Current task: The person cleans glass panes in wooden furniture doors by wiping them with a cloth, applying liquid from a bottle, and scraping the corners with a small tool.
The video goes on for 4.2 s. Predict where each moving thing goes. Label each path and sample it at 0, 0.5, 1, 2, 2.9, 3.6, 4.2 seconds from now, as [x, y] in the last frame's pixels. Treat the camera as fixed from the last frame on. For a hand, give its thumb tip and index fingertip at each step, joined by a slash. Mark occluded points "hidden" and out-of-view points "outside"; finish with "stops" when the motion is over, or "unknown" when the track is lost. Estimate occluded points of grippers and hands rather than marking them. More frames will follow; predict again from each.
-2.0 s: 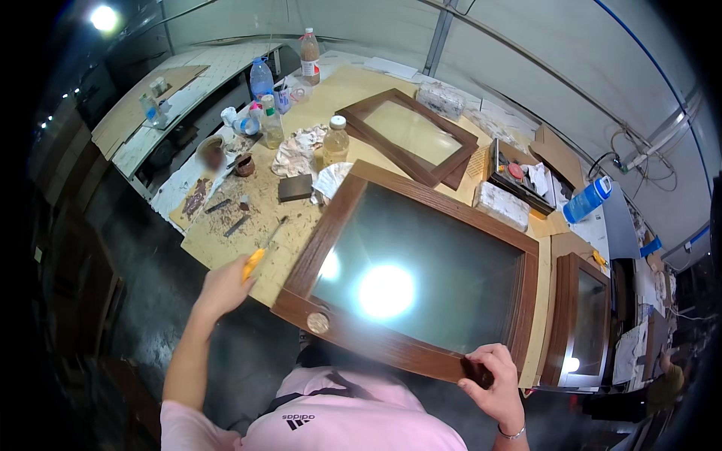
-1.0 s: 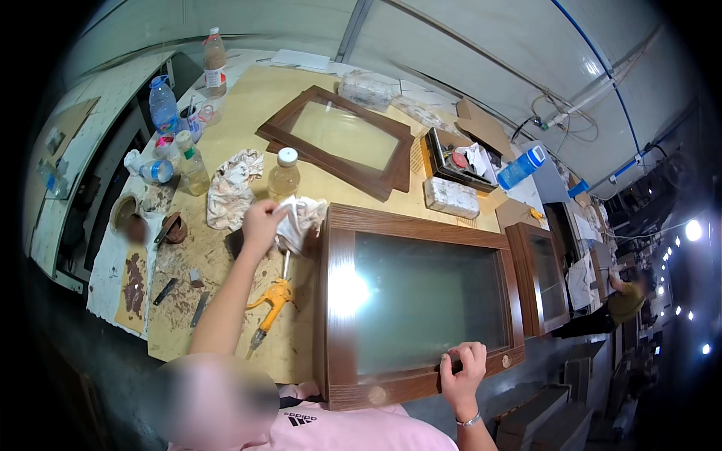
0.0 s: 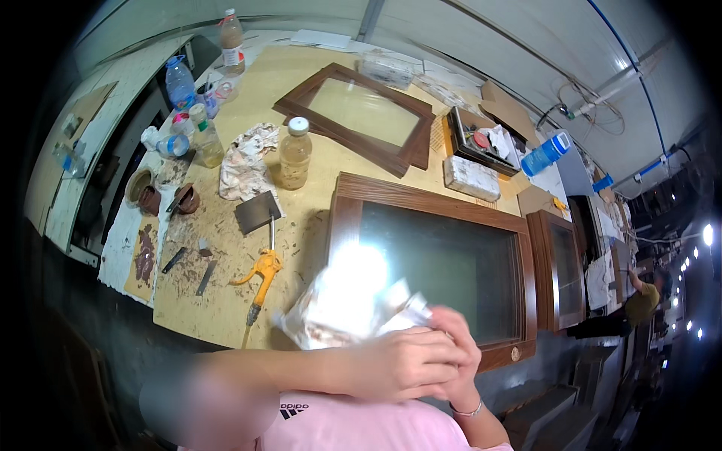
stained white cloth: [350, 307] [370, 321] [429, 299] [434, 320] [434, 318] [444, 319] [447, 324]
small gray scraper: [204, 248] [213, 245] [270, 228] [345, 170] [326, 342] [362, 220] [360, 201]
left hand: [434, 382]/[445, 368] [207, 245]/[204, 234] [268, 226]/[272, 215] [342, 173]/[348, 165] [321, 345]/[332, 333] [361, 228]/[363, 214] [360, 205]/[360, 191]
right hand: [425, 362]/[446, 319] [421, 345]/[438, 328] [448, 341]/[440, 328] [422, 340]/[418, 326] [421, 335]/[420, 324] [417, 335]/[417, 325] [410, 333]/[413, 327]

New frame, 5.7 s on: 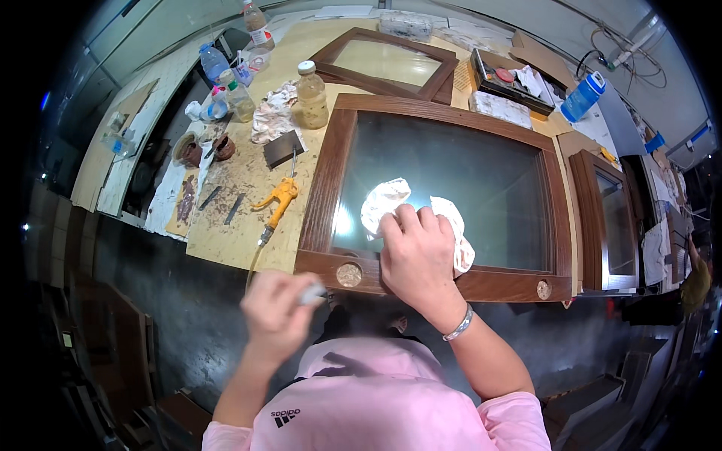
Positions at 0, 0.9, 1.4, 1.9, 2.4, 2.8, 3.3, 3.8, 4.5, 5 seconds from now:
stained white cloth: [408, 212] [408, 212] [419, 221] [425, 223] [426, 223] [424, 221] [412, 215] [495, 241] stops
small gray scraper: [311, 293] [204, 235] [185, 208] [186, 213] [181, 241] [182, 244] [214, 222] [296, 290] [337, 300] [260, 270]
left hand: [310, 298]/[310, 279] [202, 241]/[195, 232] [186, 210]/[181, 203] [185, 215]/[180, 208] [181, 241]/[175, 237] [179, 245]/[178, 244] [199, 219]/[212, 216] [289, 304]/[289, 278] [323, 309]/[334, 291] [256, 282]/[254, 262]
right hand: [397, 244]/[391, 228] [408, 251]/[397, 225] [420, 255]/[408, 222] [428, 263]/[416, 234] [429, 263]/[418, 236] [429, 258]/[417, 232] [412, 250]/[401, 227] [498, 263]/[497, 245] [488, 260]/[489, 249] [492, 259]/[492, 249]

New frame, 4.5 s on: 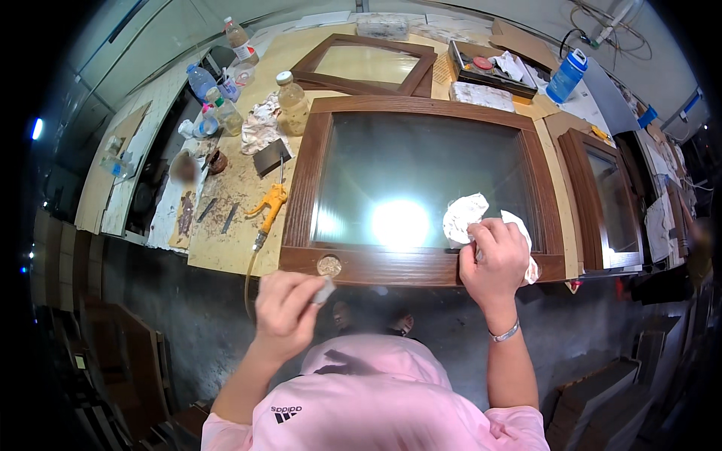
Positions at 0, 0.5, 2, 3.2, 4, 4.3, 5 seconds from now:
stained white cloth: [476, 221] [478, 222] [338, 263] [415, 272] [388, 265] [477, 276] [561, 294]
small gray scraper: [323, 292] [252, 269] [378, 161] [367, 163] [372, 161] [361, 158] [514, 295]
left hand: [311, 301]/[318, 283] [249, 280]/[246, 261] [373, 167]/[380, 154] [366, 170]/[370, 156] [367, 168]/[374, 153] [353, 159]/[361, 147] [493, 300]/[524, 290]
right hand: [472, 244]/[471, 233] [477, 243]/[475, 233] [324, 288]/[308, 268] [380, 284]/[375, 265] [356, 284]/[353, 272] [449, 288]/[447, 276] [559, 293]/[560, 292]

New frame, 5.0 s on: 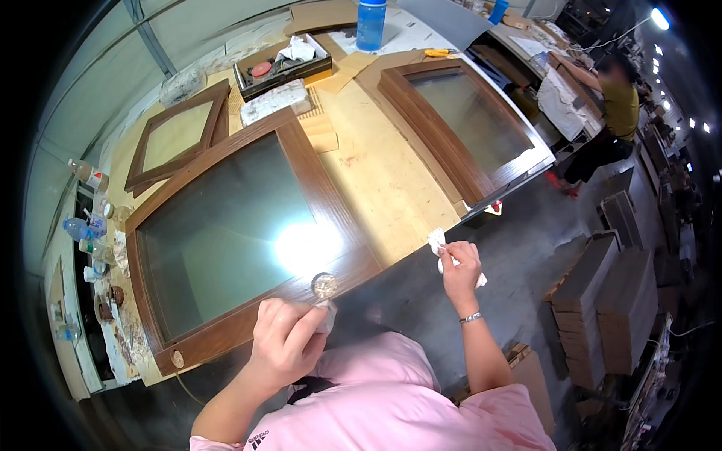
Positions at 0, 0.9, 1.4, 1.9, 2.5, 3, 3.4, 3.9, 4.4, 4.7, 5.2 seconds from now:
stained white cloth: [446, 250] [444, 256] [433, 257] [448, 264] [442, 247] [412, 238] [424, 245] [331, 155] [302, 138] [323, 136] [341, 168]
small gray scraper: [326, 316] [353, 279] [316, 184] [282, 114] [211, 135] [277, 155] [277, 185] [148, 198] [156, 192] [160, 188] [162, 184]
left hand: [312, 328]/[323, 312] [350, 290]/[347, 266] [317, 188]/[317, 172] [289, 117]/[281, 111] [208, 135]/[213, 136] [273, 152]/[270, 151] [283, 181]/[277, 184] [143, 197]/[146, 194] [150, 193]/[152, 190] [154, 188]/[157, 187] [156, 185]/[159, 183]
right hand: [442, 251]/[443, 249] [443, 258]/[445, 256] [432, 259]/[434, 257] [449, 269]/[449, 267] [442, 254]/[444, 251] [414, 242]/[414, 240] [424, 249]/[424, 247] [331, 167]/[334, 163] [294, 143]/[300, 141] [298, 138]/[297, 137] [315, 172]/[322, 174]

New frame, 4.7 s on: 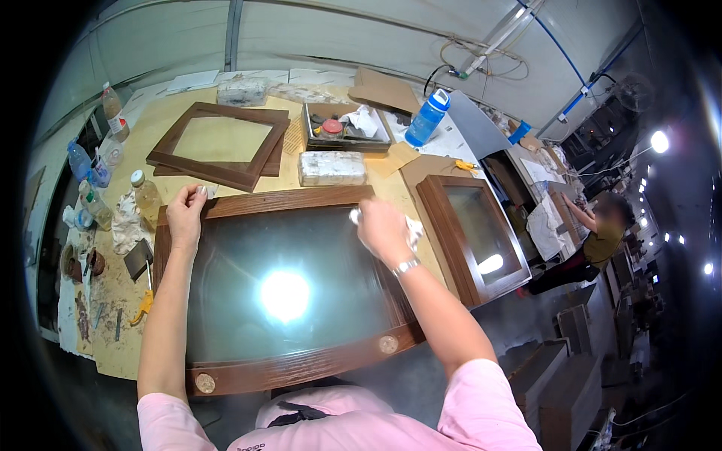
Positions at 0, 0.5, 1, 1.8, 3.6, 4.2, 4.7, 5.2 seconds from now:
stained white cloth: [389, 225] [403, 260] [411, 290] [425, 288] [380, 350] [419, 319] [436, 355] [396, 326]
right hand: [367, 218]/[365, 216] [380, 255]/[384, 258] [409, 293]/[407, 289] [403, 293]/[408, 278] [358, 366]/[357, 358] [426, 333]/[424, 321] [462, 339]/[463, 335] [407, 341]/[399, 330]

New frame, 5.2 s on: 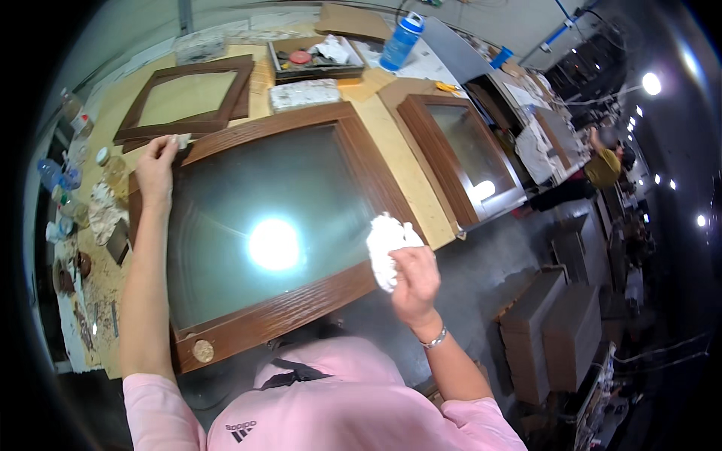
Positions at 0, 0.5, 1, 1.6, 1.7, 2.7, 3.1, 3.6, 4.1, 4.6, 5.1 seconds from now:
stained white cloth: [391, 247] [367, 256] [285, 279] [239, 296] [211, 309] [165, 310] [188, 328] [168, 327] [136, 342] [134, 352] [104, 312]
small gray scraper: [182, 141] [129, 152] [95, 328] [98, 320] [99, 319] [99, 319] [99, 319] [99, 319] [99, 319] [99, 319] hidden
left hand: [174, 140]/[176, 138] [121, 156]/[128, 151] [89, 323]/[97, 326] [99, 297]/[101, 292] [131, 323]/[119, 287] [153, 273]/[156, 257] [187, 294]/[189, 277] [134, 300]/[144, 294] [87, 329]/[97, 312] [105, 353]/[89, 329] [71, 311]/[62, 299]
right hand: [406, 263]/[396, 251] [367, 272]/[357, 262] [268, 339]/[260, 302] [244, 322]/[242, 313] [216, 313]/[216, 308] [218, 350]/[218, 322] [216, 350]/[218, 324] [174, 305]/[175, 291] [179, 360]/[191, 351] [104, 318]/[105, 329] [89, 296]/[88, 292]

